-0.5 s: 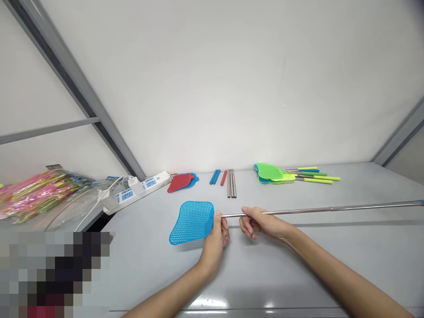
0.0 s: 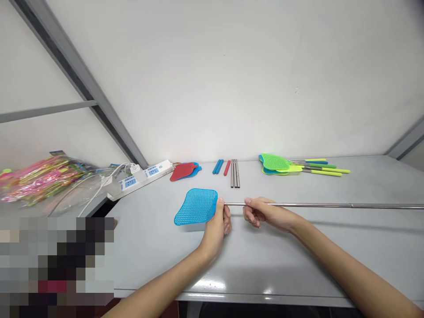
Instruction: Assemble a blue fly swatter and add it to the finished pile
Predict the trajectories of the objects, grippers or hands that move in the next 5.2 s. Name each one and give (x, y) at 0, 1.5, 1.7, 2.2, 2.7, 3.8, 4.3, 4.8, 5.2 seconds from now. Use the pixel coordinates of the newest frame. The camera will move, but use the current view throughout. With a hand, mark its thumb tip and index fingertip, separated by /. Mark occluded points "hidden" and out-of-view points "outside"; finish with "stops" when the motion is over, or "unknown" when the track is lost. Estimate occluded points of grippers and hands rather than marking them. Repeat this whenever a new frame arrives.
blue fly swatter with long metal rod: (285, 205) (288, 211) (285, 207) (278, 204) (273, 196) (261, 209) (267, 216) (268, 211) (265, 205)
left hand: (221, 199)/(228, 215) (224, 197)/(226, 214) (224, 198)/(230, 213) (231, 201)/(238, 220) (224, 195)/(234, 212) (239, 209)/(250, 243) (240, 213)/(244, 255) (243, 209)/(253, 247) (231, 198)/(242, 217)
right hand: (246, 200)/(253, 222) (245, 204)/(245, 224) (247, 200)/(248, 222) (245, 202)/(248, 228) (250, 190)/(263, 208) (249, 204)/(253, 237) (246, 210)/(248, 249) (244, 207)/(245, 242) (248, 197)/(261, 217)

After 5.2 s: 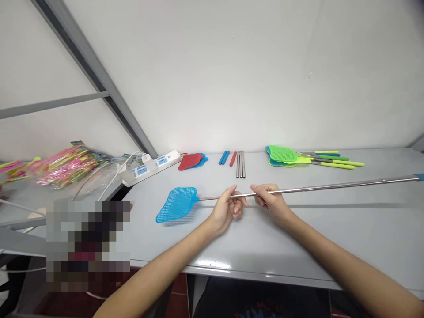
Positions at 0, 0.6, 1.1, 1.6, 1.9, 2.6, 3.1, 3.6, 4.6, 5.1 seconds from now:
blue fly swatter with long metal rod: (268, 193) (276, 178) (276, 177) (277, 178) (274, 181) (269, 181) (272, 186) (277, 183) (273, 186) (268, 189)
left hand: (235, 186)/(245, 204) (219, 180)/(226, 189) (218, 176)/(223, 180) (216, 177)/(223, 178) (208, 176)/(220, 176) (207, 178)/(221, 176) (243, 190)/(252, 195) (250, 188)/(250, 193) (247, 192)/(250, 194) (245, 197)/(252, 198)
right hand: (252, 185)/(264, 205) (279, 165)/(283, 180) (276, 167)/(277, 173) (278, 168)/(278, 170) (280, 169)/(281, 172) (293, 177)/(294, 178) (293, 179)/(294, 180) (296, 174)/(301, 179) (294, 171)/(297, 184) (288, 174)/(292, 186)

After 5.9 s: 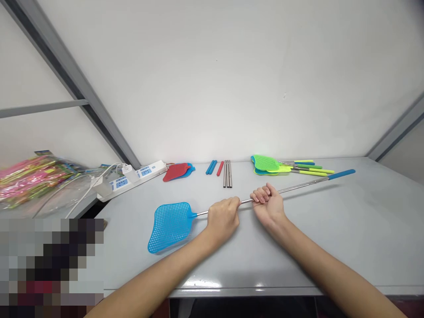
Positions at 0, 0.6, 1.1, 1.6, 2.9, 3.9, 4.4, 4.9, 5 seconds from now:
blue fly swatter with long metal rod: (252, 201) (256, 188) (253, 188) (259, 195) (257, 200) (254, 205) (260, 207) stops
left hand: (236, 206)/(238, 208) (233, 190)/(219, 198) (229, 191)/(222, 196) (234, 200)/(228, 206) (231, 203)/(228, 213) (235, 207)/(231, 216) (241, 208)/(237, 217) (238, 205)/(235, 211) (239, 205)/(236, 211)
right hand: (266, 184)/(270, 195) (275, 178)/(277, 180) (285, 182)/(288, 181) (289, 180)/(291, 187) (280, 186)/(281, 195) (271, 192)/(273, 201) (252, 196)/(258, 202) (250, 195)/(252, 196) (250, 195)/(252, 196)

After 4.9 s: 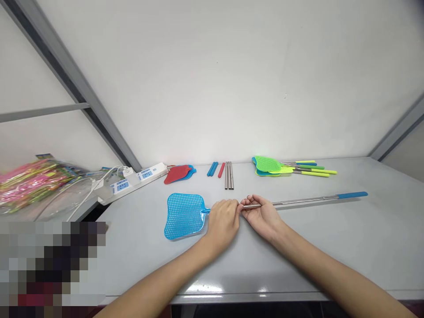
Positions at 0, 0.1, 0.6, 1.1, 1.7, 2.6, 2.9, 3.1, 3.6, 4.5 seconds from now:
blue fly swatter with long metal rod: (264, 205) (264, 206) (262, 205) (264, 205) (266, 206) (268, 207) (270, 200) stops
left hand: (240, 207)/(238, 213) (241, 207)/(238, 213) (241, 206)/(240, 209) (242, 206)/(240, 209) (241, 206)/(241, 209) (242, 207)/(242, 210) (240, 205)/(240, 208) (241, 204)/(240, 207) (234, 197)/(221, 205) (235, 211)/(231, 219)
right hand: (252, 197)/(254, 198) (252, 197)/(254, 198) (254, 195)/(254, 195) (255, 196)/(254, 195) (255, 197)/(253, 196) (254, 197)/(252, 196) (247, 199)/(242, 202) (243, 199)/(237, 209) (243, 192)/(241, 202) (244, 204)/(246, 231)

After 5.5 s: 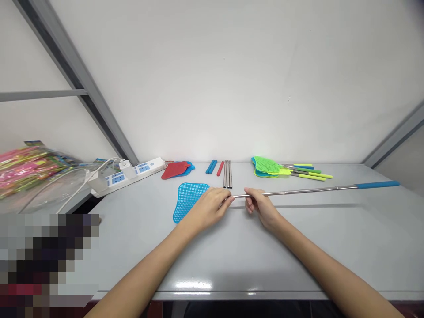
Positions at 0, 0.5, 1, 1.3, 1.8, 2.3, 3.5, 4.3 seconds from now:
blue fly swatter with long metal rod: (274, 193) (281, 184) (289, 185) (285, 186) (281, 194) (287, 186) (290, 187) (286, 189)
left hand: (234, 199)/(233, 203) (228, 196)/(229, 193) (216, 182)/(210, 167) (212, 180)/(203, 168) (210, 182)/(201, 176) (207, 179)/(200, 172) (212, 183)/(222, 184) (214, 185)/(221, 184)
right hand: (246, 189)/(251, 205) (264, 177)/(271, 192) (266, 176)/(272, 192) (262, 179)/(266, 194) (252, 188)/(251, 207) (261, 182)/(263, 197) (264, 179)/(266, 197) (261, 182)/(264, 199)

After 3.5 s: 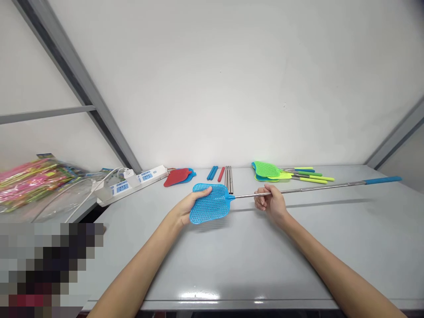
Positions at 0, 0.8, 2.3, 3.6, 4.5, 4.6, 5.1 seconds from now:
left hand: (213, 189)/(222, 190) (215, 191)/(222, 191) (216, 193)/(227, 192) (216, 194)/(229, 192) (221, 201)/(233, 199) (222, 201)/(233, 199) (225, 203)/(237, 201)
right hand: (264, 184)/(266, 203) (261, 188)/(265, 204) (261, 188)/(266, 204) (260, 188)/(264, 207) (256, 190)/(261, 210) (256, 190)/(260, 210) (254, 193)/(258, 213)

